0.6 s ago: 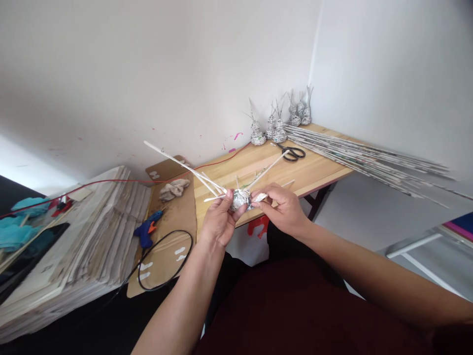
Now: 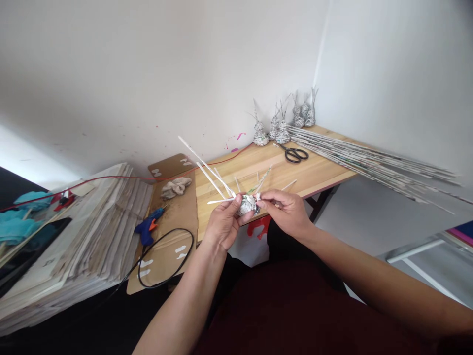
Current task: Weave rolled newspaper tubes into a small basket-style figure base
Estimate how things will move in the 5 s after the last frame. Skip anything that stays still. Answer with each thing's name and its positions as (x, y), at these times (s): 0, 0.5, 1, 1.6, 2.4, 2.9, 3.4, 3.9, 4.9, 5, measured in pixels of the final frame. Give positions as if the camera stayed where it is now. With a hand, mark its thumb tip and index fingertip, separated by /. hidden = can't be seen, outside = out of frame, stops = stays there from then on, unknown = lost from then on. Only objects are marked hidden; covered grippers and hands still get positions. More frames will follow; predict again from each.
woven newspaper base with long spokes: (248, 204) (248, 206) (249, 207) (250, 209) (253, 214) (256, 215) (256, 217) (256, 221) (242, 204) (242, 206)
left hand: (242, 196)/(245, 195) (243, 197)/(244, 197) (244, 201)/(244, 199) (246, 202)/(246, 200) (252, 206)/(254, 203) (256, 209)/(256, 205) (257, 211)/(258, 206) (256, 211)/(257, 213) (247, 205)/(248, 205) (248, 207)/(249, 206)
right hand: (259, 203)/(258, 201) (259, 199)/(259, 199) (256, 199)/(258, 199) (259, 200)/(261, 203) (256, 203)/(263, 206) (260, 203)/(266, 206) (259, 209)/(261, 208) (257, 216)/(258, 211) (252, 201)/(250, 201) (252, 203)/(253, 209)

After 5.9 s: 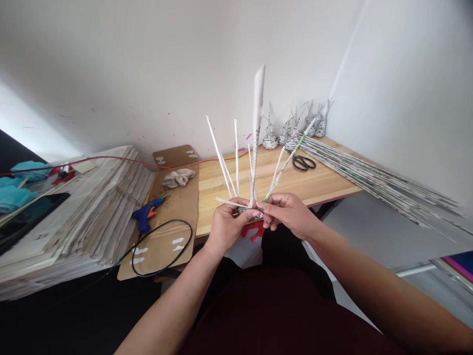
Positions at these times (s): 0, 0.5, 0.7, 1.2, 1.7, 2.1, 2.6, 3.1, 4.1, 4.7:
woven newspaper base with long spokes: (253, 211) (253, 212) (252, 211) (252, 204) (255, 205) (258, 199) (258, 201) (252, 208) (251, 212) (255, 214)
left hand: (258, 212)/(252, 207) (262, 214)/(253, 207) (262, 212)/(253, 206) (254, 206)/(248, 196) (251, 205)/(249, 196) (242, 199)/(243, 195) (243, 201)/(244, 200) (246, 210)/(237, 191) (252, 215)/(250, 203) (255, 217)/(252, 210)
right hand: (258, 205)/(266, 216) (257, 209)/(269, 217) (256, 207)/(266, 218) (261, 198)/(270, 212) (262, 197)/(267, 208) (268, 193)/(268, 198) (268, 192)/(270, 199) (261, 200)/(263, 210) (260, 207)/(267, 216) (258, 211)/(262, 217)

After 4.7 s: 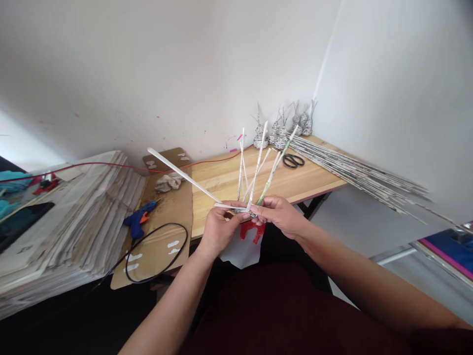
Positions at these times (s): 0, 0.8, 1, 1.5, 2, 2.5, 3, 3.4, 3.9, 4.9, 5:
woven newspaper base with long spokes: (249, 211) (246, 178) (245, 170) (240, 166) (243, 164) (247, 167) (247, 167) (243, 166) (245, 168) stops
left hand: (249, 214)/(246, 208) (249, 180)/(248, 178) (246, 170)/(246, 168) (240, 165)/(240, 168) (247, 170)/(248, 171) (249, 171)/(250, 171) (245, 168)/(244, 169) (240, 164)/(242, 167) (242, 165)/(244, 167) (245, 168)/(244, 171) (244, 168)/(244, 171)
right hand: (251, 208)/(256, 213) (248, 179)/(254, 185) (246, 172)/(251, 177) (246, 165)/(246, 165) (245, 161)/(249, 158) (248, 161)/(249, 165) (247, 159)/(248, 161) (249, 165)/(249, 163) (249, 166)/(249, 167) (248, 170)/(251, 169) (249, 170)/(251, 167)

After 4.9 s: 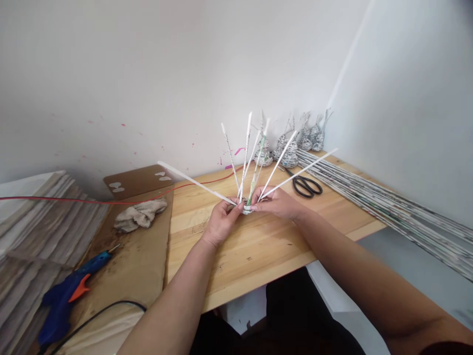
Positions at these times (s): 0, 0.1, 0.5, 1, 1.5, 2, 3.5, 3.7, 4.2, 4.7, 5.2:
woven newspaper base with long spokes: (246, 207) (246, 208) (247, 208) (249, 207) (249, 209) (249, 206) (239, 207) (228, 210) (222, 221) (221, 215) (222, 217)
left hand: (246, 205)/(244, 206) (245, 205)/(244, 206) (246, 206)/(244, 206) (249, 211)/(246, 205) (248, 209)/(245, 207) (246, 207)/(242, 206) (238, 203)/(237, 204) (223, 204)/(226, 205) (212, 217)/(213, 217) (197, 262)/(195, 242) (69, 303)/(38, 302)
right hand: (251, 209)/(254, 204) (252, 209)/(254, 202) (249, 210)/(247, 207) (251, 208)/(250, 205) (251, 210)/(250, 207) (251, 212)/(249, 205) (240, 205)/(242, 206) (231, 206)/(232, 206) (223, 219)/(225, 218) (224, 213)/(226, 210) (224, 215)/(226, 213)

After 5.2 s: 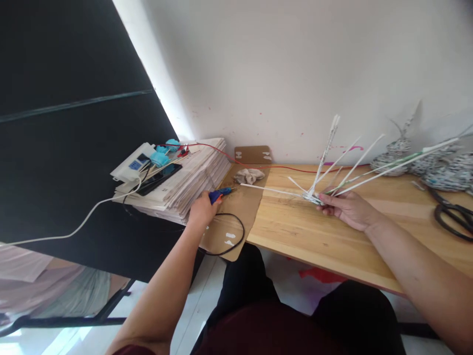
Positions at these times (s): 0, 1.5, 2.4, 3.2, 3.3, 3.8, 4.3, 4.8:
blue hot glue gun: (215, 195) (275, 194) (276, 199) stops
left hand: (218, 200)/(209, 193) (279, 203)/(277, 201) (288, 211)/(284, 203) (298, 216)/(289, 213) (298, 216)/(289, 213) (298, 216)/(288, 214) (297, 215)/(287, 215) (293, 213)/(283, 213)

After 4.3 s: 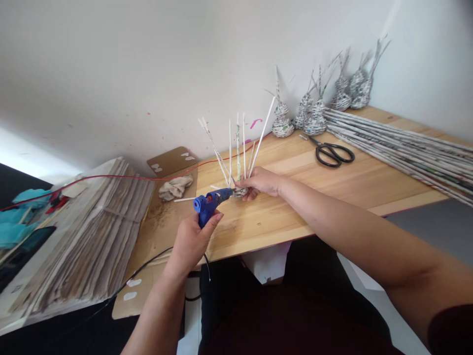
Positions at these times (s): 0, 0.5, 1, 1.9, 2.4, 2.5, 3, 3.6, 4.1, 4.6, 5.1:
blue hot glue gun: (210, 203) (206, 204) (212, 203) (213, 203) (214, 204) (214, 204) (214, 205) (212, 206) (187, 206) (137, 229) (138, 239)
left hand: (220, 214)/(217, 216) (217, 214)/(212, 216) (223, 215)/(219, 216) (223, 213)/(217, 216) (224, 213)/(216, 218) (223, 214)/(215, 219) (223, 214)/(215, 219) (220, 215)/(213, 220) (201, 217)/(197, 221) (142, 234)/(149, 243) (143, 244)/(145, 253)

